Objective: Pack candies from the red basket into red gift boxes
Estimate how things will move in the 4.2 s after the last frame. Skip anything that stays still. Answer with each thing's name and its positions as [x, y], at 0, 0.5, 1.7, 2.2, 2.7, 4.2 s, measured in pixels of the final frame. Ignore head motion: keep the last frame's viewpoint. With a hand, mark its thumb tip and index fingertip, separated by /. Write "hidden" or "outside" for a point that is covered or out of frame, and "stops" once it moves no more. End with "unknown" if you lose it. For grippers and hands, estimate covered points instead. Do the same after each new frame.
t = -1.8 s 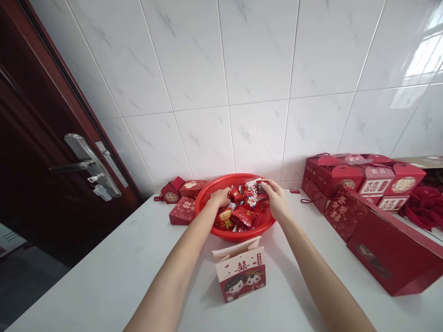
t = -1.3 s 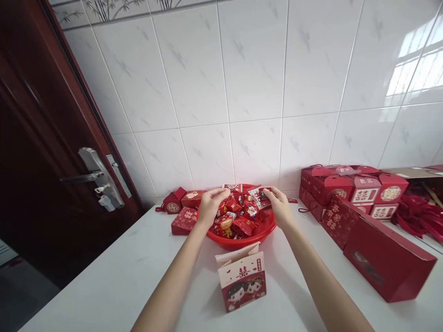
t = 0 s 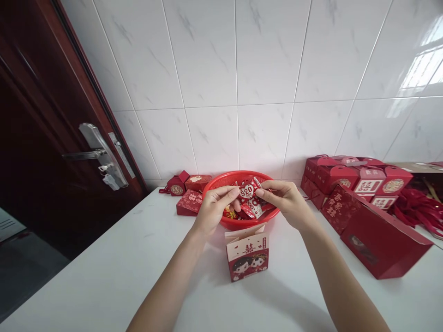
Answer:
red and white gift box with cartoon couple: [247, 255] [250, 247] stops
red and white candy packets: [250, 195] [271, 200] [255, 200] [248, 212] [251, 219] hidden
left hand: [241, 188]/[244, 193] [241, 229]/[249, 227] [243, 233]/[249, 213] [246, 234]/[251, 219] [244, 235]/[250, 213] [245, 235]/[250, 211]
right hand: [257, 189]/[257, 199] [273, 195]/[271, 200] [258, 202]/[248, 198] [255, 212]/[238, 214] [261, 210]/[247, 220] [259, 219]/[248, 229]

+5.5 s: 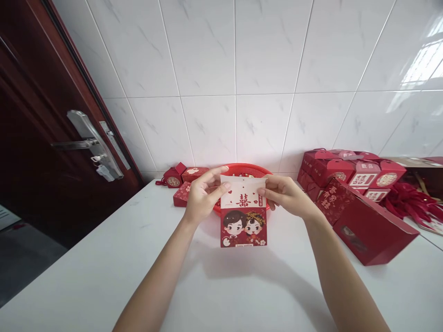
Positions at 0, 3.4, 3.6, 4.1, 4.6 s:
red and white gift box with cartoon couple: [244, 214] [370, 194] stops
left hand: [233, 185]/[228, 170] [247, 205]/[249, 206] [248, 206]/[250, 206] [197, 188]/[197, 188] [197, 197]/[194, 202]
right hand: [257, 190]/[263, 197] [395, 183]/[395, 188] [356, 211]/[352, 212] [275, 255]/[275, 266] [278, 257]/[278, 269]

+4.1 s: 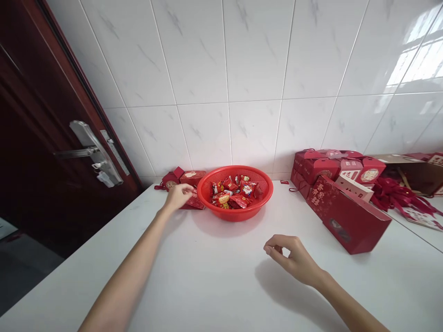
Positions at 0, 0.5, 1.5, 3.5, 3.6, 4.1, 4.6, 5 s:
red floral gift box with gold characters: [191, 200] [179, 194] [239, 239] [240, 235] stops
red candy packets with white label: hidden hidden hidden hidden [239, 170] [249, 174] stops
left hand: [194, 190]/[194, 191] [194, 198]/[192, 203] [234, 205]/[238, 202] unknown
right hand: [267, 247]/[268, 258] [271, 250]/[271, 261] [249, 203]/[243, 210] [248, 173]/[248, 179] [250, 172]/[250, 175] [246, 176]/[247, 175] [247, 175]/[248, 175] [252, 170]/[253, 172]

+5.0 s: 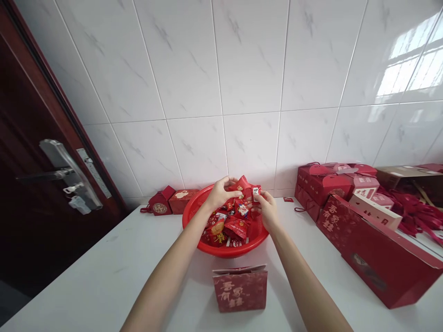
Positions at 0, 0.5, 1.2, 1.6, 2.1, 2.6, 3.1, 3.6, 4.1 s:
red candy packets with white label: [251, 194] [238, 199] [248, 203] [243, 199] [243, 197] [251, 195] [246, 201] stops
left hand: [243, 194]/[239, 185] [219, 203]/[225, 208] [242, 217]/[246, 200] [238, 208]/[236, 197] [239, 205]/[238, 195] [221, 195]/[222, 193] [219, 221]/[222, 219] [227, 234]/[220, 236] [224, 246]/[233, 245]
right hand: [252, 193]/[254, 194] [238, 199]/[243, 199] [244, 194]/[253, 200] [239, 205]/[247, 203] [239, 202]/[243, 202] [243, 198]/[247, 196] [242, 199]/[244, 198] [241, 202]/[245, 202] [241, 202]/[245, 201]

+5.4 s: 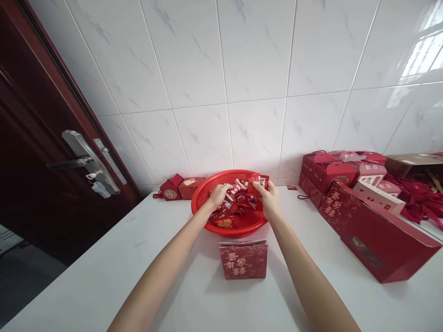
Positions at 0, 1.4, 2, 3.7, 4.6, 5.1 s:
left hand: [232, 185]/[231, 194] [240, 230]/[240, 232] [239, 226]/[236, 224] unknown

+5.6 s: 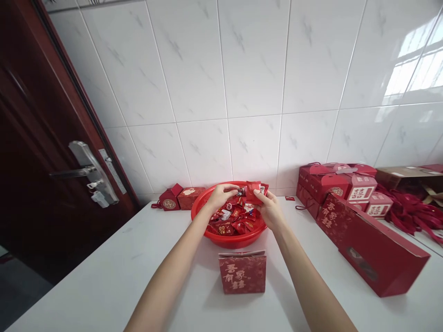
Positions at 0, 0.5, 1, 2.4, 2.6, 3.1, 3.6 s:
red candy packets with white label: [257, 191] [252, 199] [266, 211] [243, 237] [244, 236] [246, 240] [244, 234]
left hand: [240, 193]/[241, 191] [234, 209]/[230, 196] [238, 249]/[244, 247] [241, 263]/[245, 245] [241, 262]/[245, 245] [240, 264]/[246, 232] [240, 262]/[245, 241]
right hand: [253, 189]/[253, 191] [244, 203]/[243, 199] [259, 220]/[256, 214] [242, 247]/[252, 246] [242, 245]/[253, 244] [240, 249]/[247, 252] [238, 234]/[246, 235]

